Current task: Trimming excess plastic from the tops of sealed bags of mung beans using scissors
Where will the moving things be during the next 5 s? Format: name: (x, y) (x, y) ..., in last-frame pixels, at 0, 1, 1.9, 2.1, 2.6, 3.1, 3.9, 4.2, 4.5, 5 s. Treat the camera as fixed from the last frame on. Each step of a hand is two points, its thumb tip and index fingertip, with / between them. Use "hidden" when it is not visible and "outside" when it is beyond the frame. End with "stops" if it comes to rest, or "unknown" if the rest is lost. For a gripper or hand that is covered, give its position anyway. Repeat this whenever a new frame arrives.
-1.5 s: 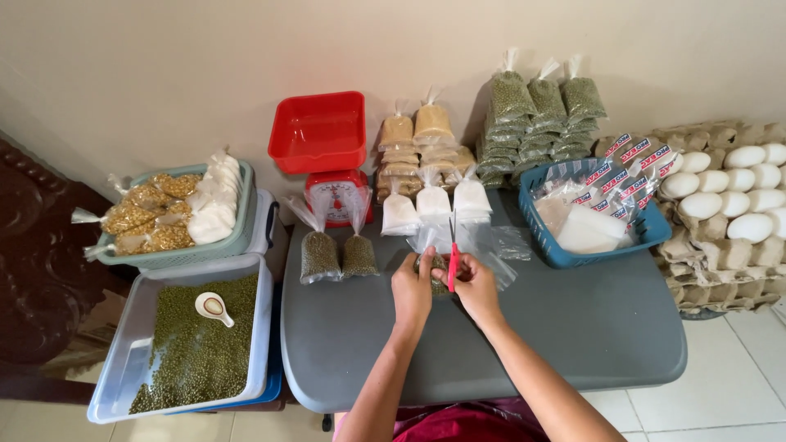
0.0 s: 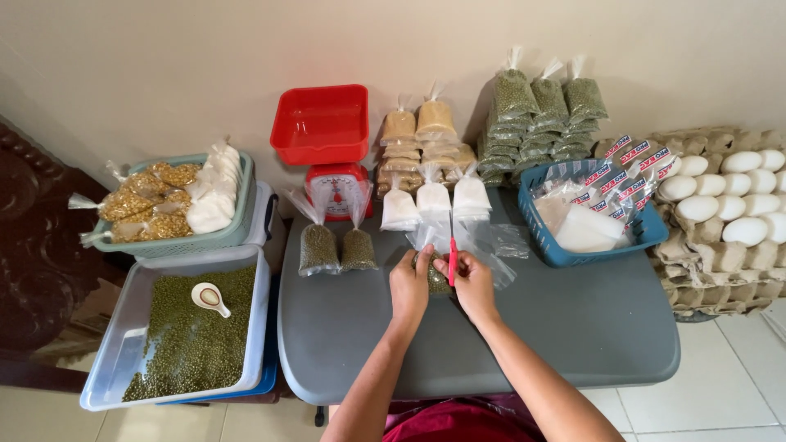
red-handled scissors: (452, 252) (446, 258) (460, 241) (484, 225) (637, 56) (602, 50) (575, 66) (608, 59) (580, 82) (602, 72)
small tied bag of mung beans: (437, 275) (429, 267) (429, 262) (450, 243) (580, 86) (557, 79) (561, 78) (559, 89) stops
left hand: (432, 247)/(429, 264) (417, 244)/(416, 252) (394, 239)/(417, 246) (392, 242)/(430, 246) (406, 245)/(440, 253) (414, 240)/(444, 251) (566, 87)/(565, 63) (561, 89)/(559, 67) stops
right hand: (430, 261)/(439, 261) (428, 274)/(441, 264) (436, 258)/(446, 247) (457, 239)/(466, 231) (590, 74)/(609, 74) (571, 70)/(581, 66) (569, 89)/(580, 87) (583, 74)/(603, 71) (575, 98)/(586, 93) (576, 84)/(591, 81)

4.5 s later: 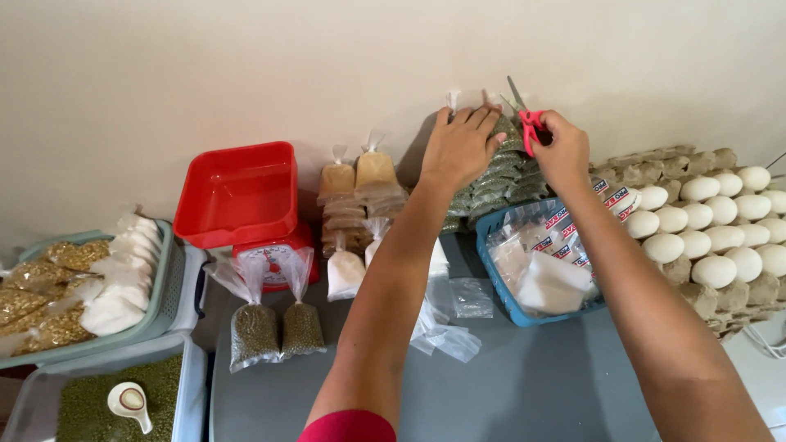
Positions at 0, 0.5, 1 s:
red-handled scissors: (526, 118) (546, 112) (568, 111)
right hand: (523, 135)/(534, 129) (521, 125)/(535, 121) (536, 125)/(553, 122)

